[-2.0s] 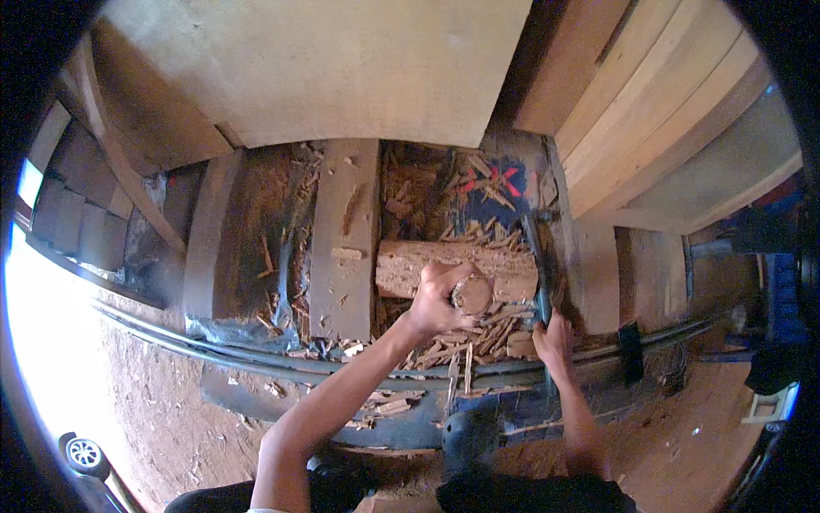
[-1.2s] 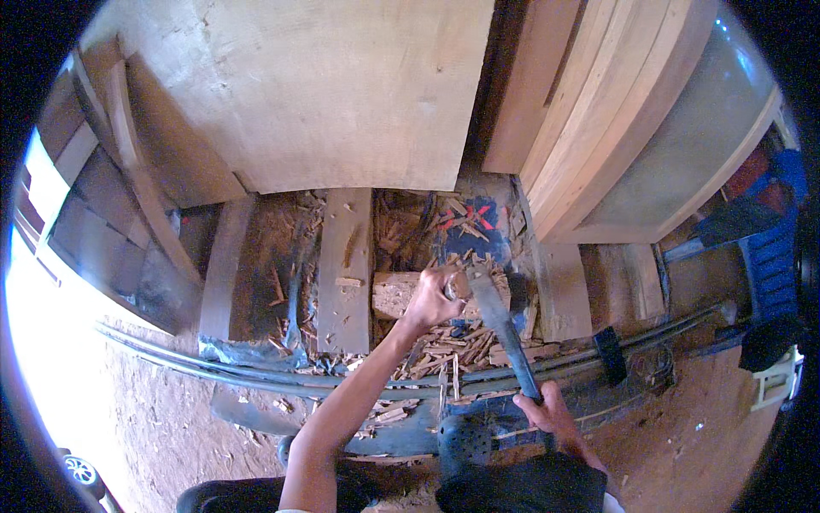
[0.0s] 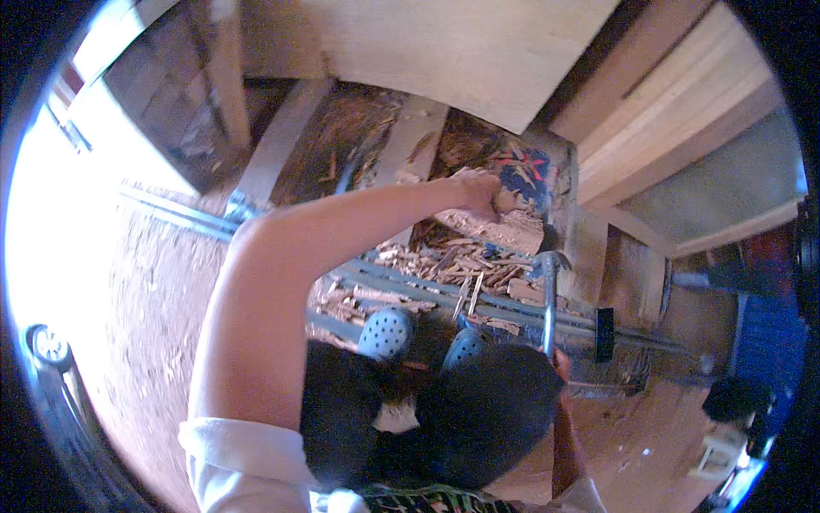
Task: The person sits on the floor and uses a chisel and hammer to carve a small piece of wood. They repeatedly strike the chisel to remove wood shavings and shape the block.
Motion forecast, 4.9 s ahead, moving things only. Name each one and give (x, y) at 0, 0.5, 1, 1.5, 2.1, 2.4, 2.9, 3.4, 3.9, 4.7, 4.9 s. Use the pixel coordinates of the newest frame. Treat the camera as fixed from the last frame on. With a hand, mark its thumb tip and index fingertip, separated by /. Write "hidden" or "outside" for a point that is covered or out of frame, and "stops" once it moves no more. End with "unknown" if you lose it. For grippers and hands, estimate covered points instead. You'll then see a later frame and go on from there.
wooden-handled chisel: (505, 201) (480, 208) (475, 216) (453, 199) (457, 206) (460, 208) (460, 206) (479, 174) (451, 163) (469, 169) (477, 175)
metal claw hammer: (550, 301) (519, 316) (507, 314) (508, 309) (508, 309) (508, 309) (508, 309) (508, 309) (507, 316) (494, 316) (496, 313)
left hand: (488, 217)/(491, 192) (485, 222)/(487, 214) (487, 226)/(480, 218) (475, 207)/(468, 205) (473, 220)/(474, 210) (480, 218)/(470, 212) (481, 216)/(471, 214) (493, 190)/(487, 189) (474, 165)/(464, 170) (491, 178)/(484, 183) (493, 183)/(489, 185)
right hand: (541, 355)/(540, 357) (508, 351)/(510, 339) (508, 347)/(520, 334) (628, 301)/(643, 272) (526, 321)/(534, 310) (514, 332)/(521, 324) (582, 306)/(586, 295) (503, 315)/(527, 299) (500, 334)/(505, 336) stops

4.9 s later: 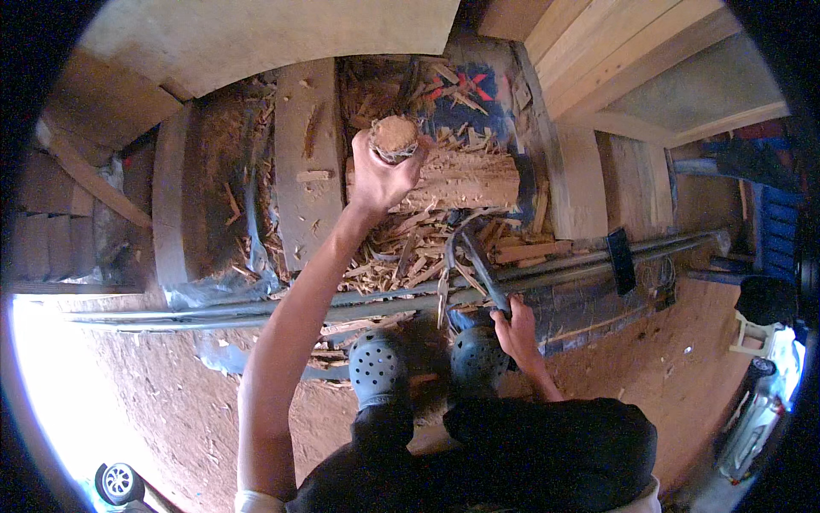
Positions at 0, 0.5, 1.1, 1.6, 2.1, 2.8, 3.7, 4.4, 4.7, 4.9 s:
wooden-handled chisel: (395, 141) (415, 162) (443, 167) (412, 160) (341, 149) (327, 136) (342, 141) (385, 128) (363, 125) (366, 143)
metal claw hammer: (489, 282) (616, 236) (625, 199) (557, 222) (497, 245) (497, 243) (495, 244) (496, 233) (506, 239) (531, 220)
left hand: (423, 144)/(418, 149) (437, 164)/(429, 159) (455, 185)/(433, 147) (434, 164)/(426, 158) (344, 115)/(346, 124) (338, 89)/(326, 107) (364, 115)/(363, 132) (416, 126)/(403, 140) (388, 114)/(379, 122) (393, 134)/(385, 146)
right hand: (496, 310)/(505, 302) (593, 311)/(595, 307) (613, 268)/(608, 278) (553, 268)/(560, 284) (494, 270)/(506, 266) (489, 263)/(497, 263) (488, 259)/(500, 266) (487, 246)/(498, 248) (488, 240)/(500, 256) (511, 222)/(522, 240)

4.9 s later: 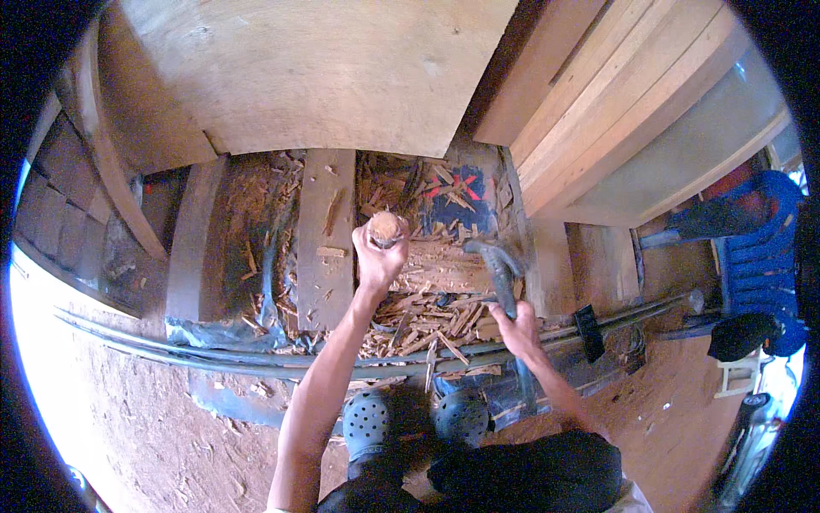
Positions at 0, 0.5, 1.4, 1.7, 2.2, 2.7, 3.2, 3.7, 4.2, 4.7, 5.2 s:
wooden-handled chisel: (383, 232) (407, 244) (426, 243) (425, 249) (417, 215) (408, 202) (382, 205) (360, 221) (363, 218) (381, 237) (401, 234)
metal claw hammer: (507, 300) (555, 261) (599, 236) (518, 266) (489, 307) (484, 310) (483, 312) (481, 318) (480, 318) (489, 316) (656, 240)
left hand: (405, 228)/(397, 237) (423, 247)/(418, 242) (435, 252)/(428, 243) (436, 257)/(430, 247) (430, 223)/(429, 218) (428, 192)/(423, 190) (396, 188)/(387, 194) (374, 198)/(361, 201) (385, 214)/(366, 209) (403, 238)/(392, 234) (420, 239)/(408, 234)
right hand: (491, 302)/(499, 317) (519, 274)/(536, 279) (566, 263)/(569, 262) (510, 287)/(523, 289) (483, 312)/(491, 316) (476, 320)/(488, 321) (475, 321)/(487, 323) (473, 326)/(485, 330) (471, 327)/(484, 332) (475, 326)/(486, 327) (600, 279)/(611, 285)

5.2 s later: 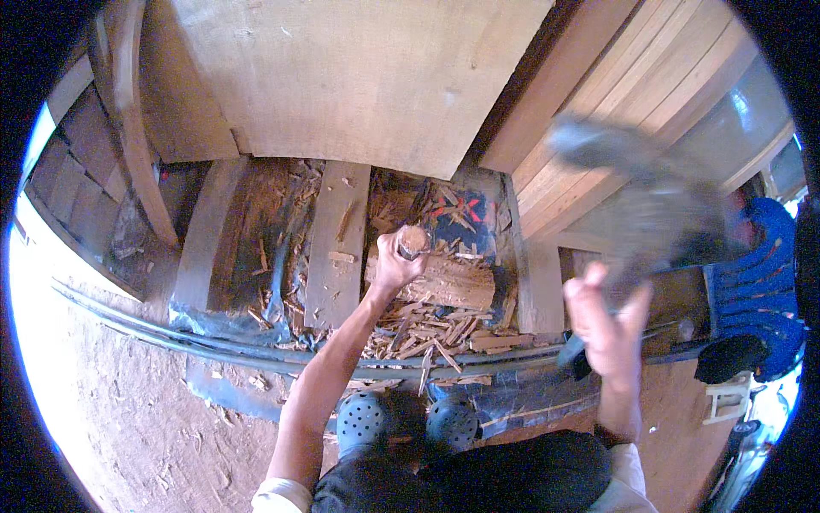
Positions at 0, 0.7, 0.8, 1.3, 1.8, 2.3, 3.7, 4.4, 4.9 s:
wooden-handled chisel: (410, 244) (419, 250) (418, 251) (416, 255) (423, 251) (423, 250) (414, 248) (413, 218) (383, 231)
metal claw hammer: (628, 250) (579, 227) (644, 194) (504, 290) (660, 194) (506, 295) (476, 314) (479, 312) (477, 321)
left hand: (427, 249)/(416, 244) (429, 256)/(424, 250) (429, 257)/(424, 251) (426, 260)/(418, 252) (430, 262)/(422, 254) (432, 263)/(424, 251) (435, 254)/(422, 256) (433, 212)/(429, 208) (398, 199)/(396, 198)
right hand: (580, 282)/(589, 287) (554, 256)/(560, 263) (602, 223)/(608, 223) (488, 307)/(504, 305) (615, 244)/(627, 243) (500, 319)/(515, 327) (474, 330)/(484, 328) (480, 327)/(489, 327) (475, 335)/(486, 333)

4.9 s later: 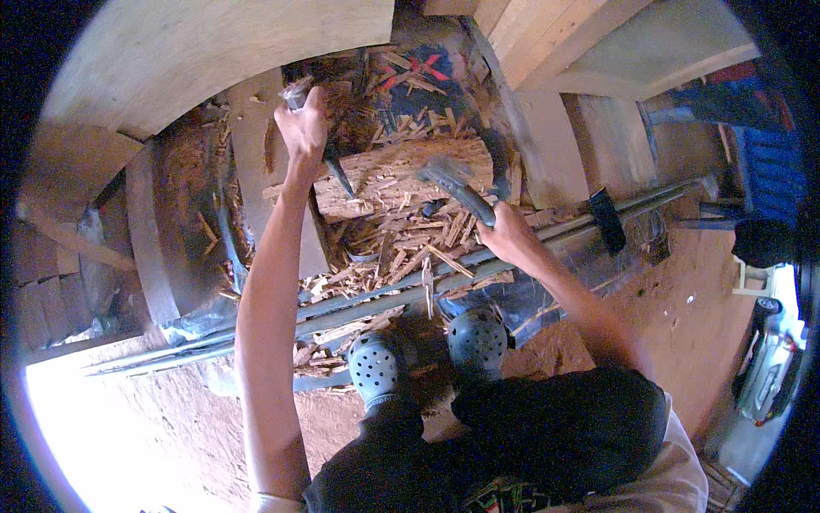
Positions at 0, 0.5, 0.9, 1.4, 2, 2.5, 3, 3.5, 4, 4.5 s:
wooden-handled chisel: (316, 137) (259, 165) (269, 170) (268, 178) (290, 148) (326, 129) (321, 158) (349, 163) (344, 164) (335, 157)
metal claw hammer: (478, 208) (482, 213) (480, 213) (480, 212) (478, 213) (492, 216) (687, 119) (516, 160) (463, 185) (455, 176)
left hand: (319, 91)/(318, 90) (256, 137)/(254, 146) (283, 146)/(283, 154) (299, 163)/(294, 171) (317, 138)/(315, 147) (348, 129)/(343, 136) (344, 151)/(336, 158) (365, 164)/(356, 164) (363, 160)/(354, 158) (354, 155)/(344, 159)
right hand: (479, 227)/(493, 220) (480, 227)/(495, 226) (478, 228)/(496, 228) (477, 229)/(494, 228) (474, 227)/(491, 225) (476, 225)/(487, 229) (605, 217)/(627, 238) (498, 205)/(513, 199) (460, 210)/(491, 208) (454, 203)/(483, 191)

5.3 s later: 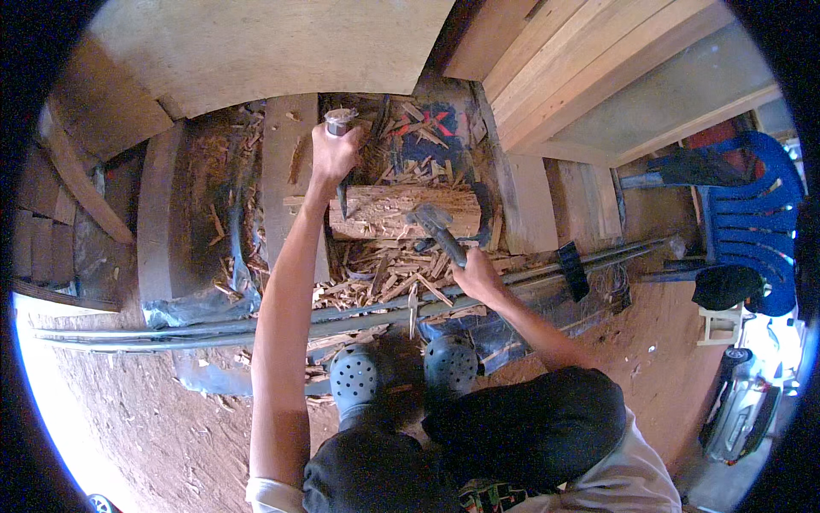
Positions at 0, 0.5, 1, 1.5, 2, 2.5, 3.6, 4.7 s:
wooden-handled chisel: (340, 151) (319, 168) (324, 189) (318, 194) (317, 201) (356, 201) (371, 195) (344, 153)
metal claw hammer: (455, 250) (446, 250) (444, 254) (444, 254) (444, 256) (522, 222) (526, 202) (458, 255)
left hand: (358, 132)/(355, 142) (329, 132)/(329, 139) (346, 166)/(340, 178) (338, 174)/(330, 184) (342, 187)/(334, 188) (379, 198)/(366, 201) (388, 203)/(375, 185) (359, 134)/(357, 143)
right hand: (454, 265)/(466, 265) (451, 266)/(461, 268) (445, 271)/(457, 266) (443, 269)/(455, 266) (444, 270)/(456, 271) (504, 243)/(514, 249) (500, 230)/(517, 220) (457, 271)/(470, 269)

